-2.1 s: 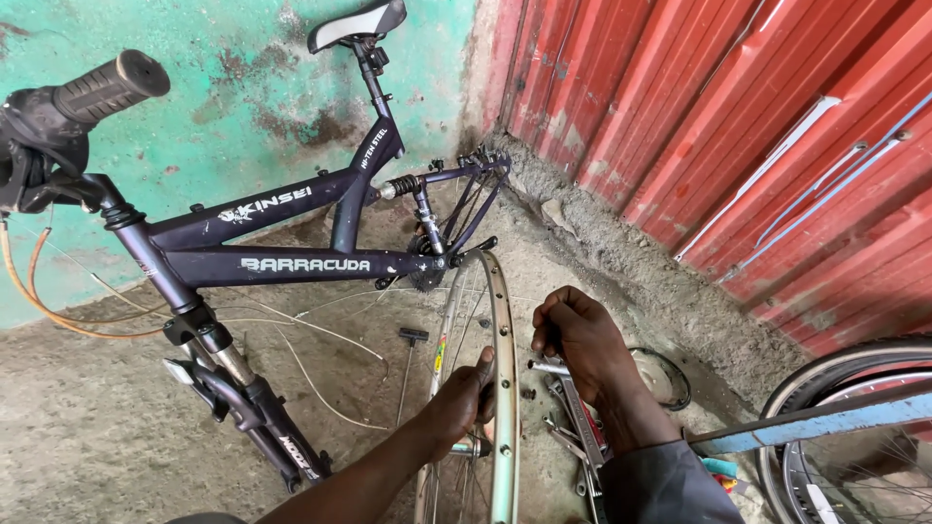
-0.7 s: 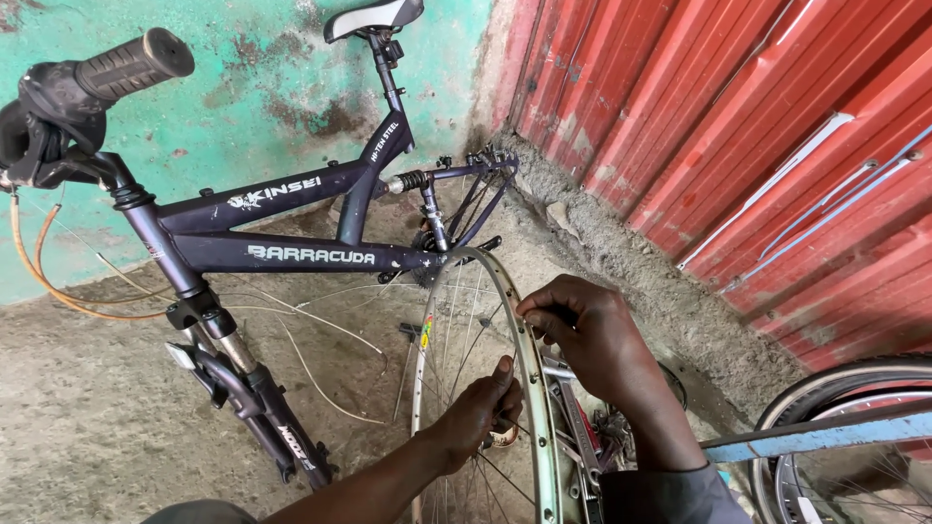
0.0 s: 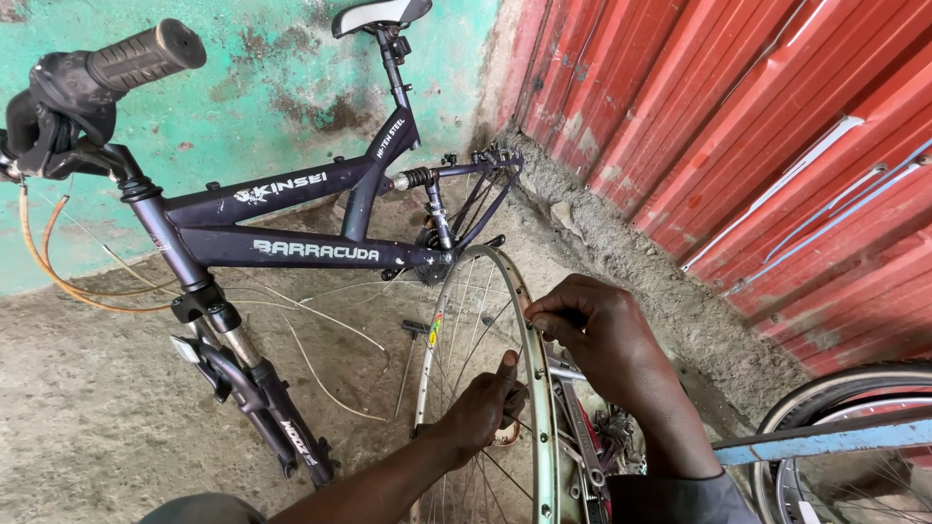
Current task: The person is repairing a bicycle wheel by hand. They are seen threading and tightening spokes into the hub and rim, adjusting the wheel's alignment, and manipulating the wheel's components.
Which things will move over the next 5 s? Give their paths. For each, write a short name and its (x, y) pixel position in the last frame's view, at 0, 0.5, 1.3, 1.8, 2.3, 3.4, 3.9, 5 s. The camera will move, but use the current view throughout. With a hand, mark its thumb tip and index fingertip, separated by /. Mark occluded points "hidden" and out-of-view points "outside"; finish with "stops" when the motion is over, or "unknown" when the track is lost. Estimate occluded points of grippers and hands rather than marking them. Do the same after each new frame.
silver spoked bicycle wheel without tire: (484, 400) (482, 400) (485, 399) (487, 401) (488, 403) (480, 418) (473, 367) (477, 351)
left hand: (506, 351)/(501, 410) (510, 353)/(496, 413) (515, 357)/(505, 415) (515, 358)/(504, 414) (516, 357)/(503, 411) (504, 348)/(484, 395) (491, 365)/(475, 394) (492, 364)/(479, 390)
right hand: (538, 325)/(534, 323) (539, 325)/(541, 316) (542, 328)/(552, 329) (543, 329)/(553, 332) (549, 332)/(552, 330) (545, 365)/(540, 377) (509, 446)/(507, 438) (493, 427)/(496, 426)

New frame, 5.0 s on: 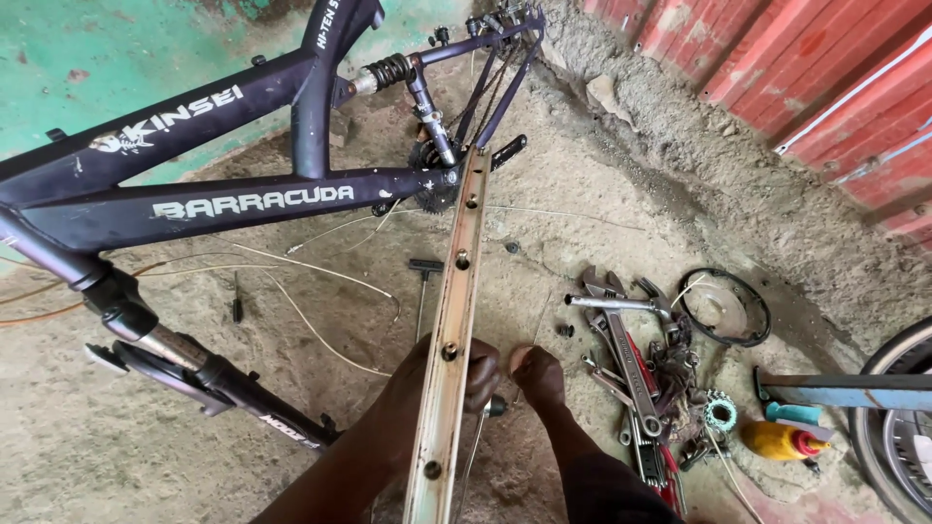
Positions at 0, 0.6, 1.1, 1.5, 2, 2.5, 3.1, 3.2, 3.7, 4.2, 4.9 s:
silver spoked bicycle wheel without tire: (451, 342) (461, 426) (437, 438) (436, 454) (439, 479) (462, 461) (481, 469) (486, 464) (494, 463) (488, 474) (483, 490)
left hand: (471, 362)/(458, 396) (461, 339)/(539, 370) (446, 292)/(464, 367) (444, 296)/(467, 347) (452, 395)/(462, 397) (492, 372)/(514, 384) (499, 353)/(498, 388) (506, 369)/(514, 372) (511, 364)/(520, 380) (513, 382)/(512, 380) (525, 367)/(525, 378)
right hand: (523, 370)/(525, 370) (549, 332)/(551, 324) (490, 441)/(475, 435) (460, 413)/(445, 444) (468, 391)/(457, 407) (483, 376)/(473, 386) (621, 315)/(609, 285) (604, 312)/(591, 302) (585, 315)/(563, 288) (556, 346)/(548, 333) (543, 403)/(531, 398)

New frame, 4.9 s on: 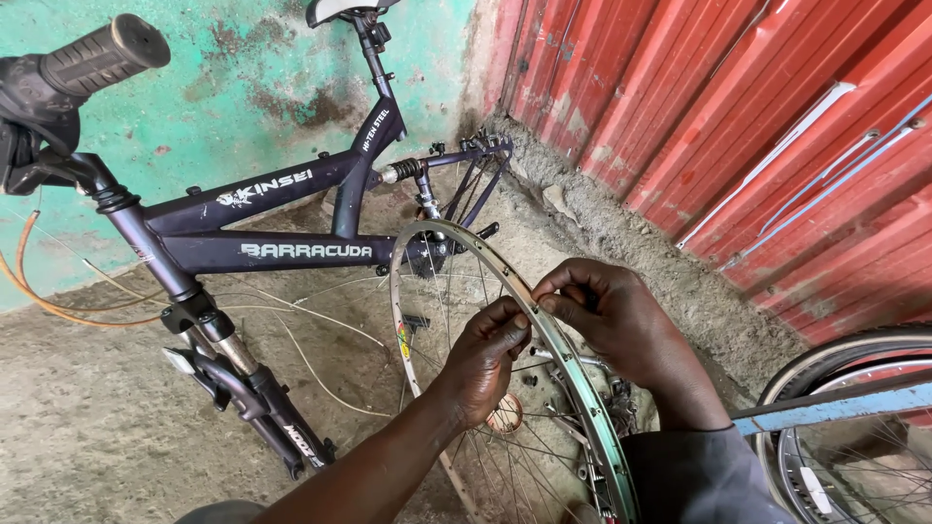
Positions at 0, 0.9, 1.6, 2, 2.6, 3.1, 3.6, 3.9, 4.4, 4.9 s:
left hand: (528, 317)/(528, 323) (530, 314)/(531, 321) (530, 315)/(532, 322) (531, 306)/(533, 307) (538, 305)/(539, 307) (545, 309)/(544, 311) stops
right hand: (549, 309)/(542, 307) (547, 320)/(544, 310) (550, 319)/(549, 312) (700, 164)/(697, 162) (574, 286)/(569, 277) (573, 306)/(563, 299) (567, 304)/(566, 299) (563, 308)/(564, 301) (558, 306)/(561, 299) (567, 307)/(564, 300)

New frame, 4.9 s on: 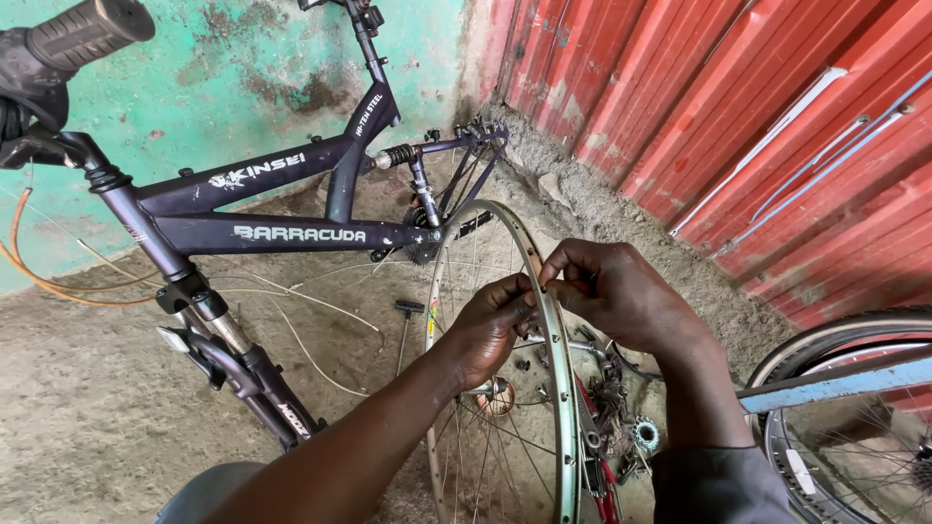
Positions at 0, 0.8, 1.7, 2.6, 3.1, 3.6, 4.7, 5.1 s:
silver spoked bicycle wheel without tire: (498, 381) (493, 381) (488, 377) (420, 367) (420, 382) (432, 345) (438, 294) (442, 293)
left hand: (540, 293)/(535, 301) (540, 296)/(534, 300) (521, 319)/(526, 344) (412, 253)/(446, 254) (465, 293)/(463, 306) (459, 291)/(457, 284) (459, 306)/(449, 329) (456, 301)/(449, 325)
right hand: (559, 295)/(556, 288) (554, 299)/(551, 290) (556, 300)/(554, 292) (502, 315)/(501, 307) (446, 348)/(460, 334) (458, 302)/(459, 323) (499, 352)/(489, 340) (520, 319)/(532, 316)

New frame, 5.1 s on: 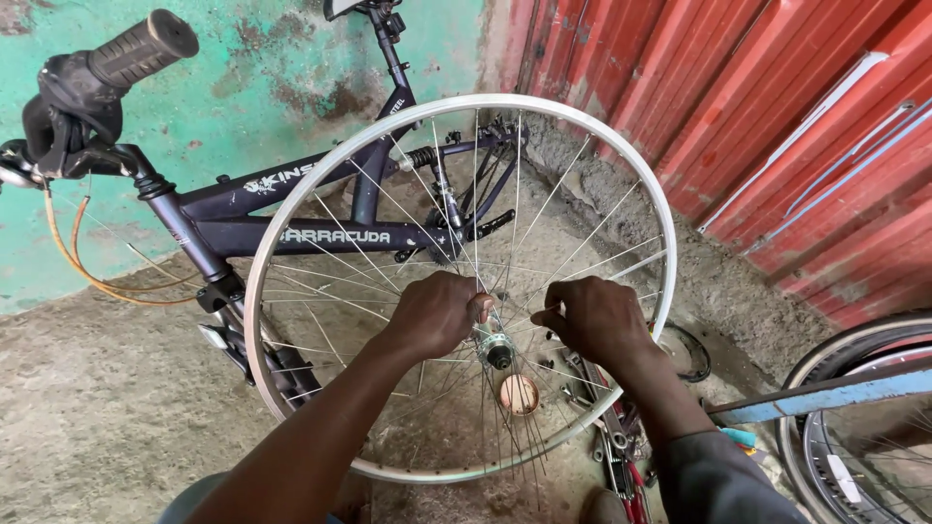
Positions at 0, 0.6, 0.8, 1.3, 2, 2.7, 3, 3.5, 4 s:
silver spoked bicycle wheel without tire: (466, 294) (473, 282) (469, 283) (469, 284) (492, 303) (501, 309) (494, 275) (471, 261) (462, 276)
left hand: (480, 301)/(474, 325) (500, 326)/(495, 296) (502, 330)/(500, 290) (495, 338)/(486, 336) (519, 327)/(524, 326) (542, 337)/(525, 317) (545, 349)/(517, 319) (521, 347)/(501, 315) (521, 331)/(499, 307)
right hand: (544, 319)/(556, 316) (529, 294)/(550, 291) (525, 289)/(546, 293) (530, 279)/(550, 287) (581, 244)/(614, 227) (554, 266)/(537, 296) (546, 254)/(528, 285) (556, 255)/(532, 279) (539, 281)/(540, 289)

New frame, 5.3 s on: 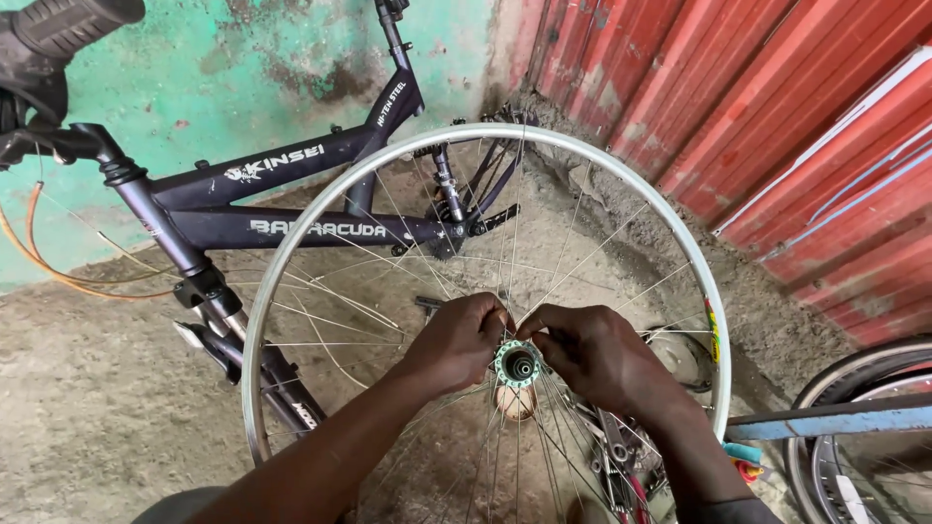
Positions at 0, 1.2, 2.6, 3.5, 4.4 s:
silver spoked bicycle wheel without tire: (495, 349) (481, 338) (512, 369) (495, 358) (505, 363)
left hand: (498, 317)/(501, 334) (483, 303)/(490, 319) (518, 339)/(522, 353) (531, 382)/(539, 368) (402, 240)/(423, 268)
right hand: (540, 350)/(526, 344) (552, 374)/(555, 370) (539, 324)/(533, 305) (540, 288)/(521, 324) (510, 312)/(510, 346)

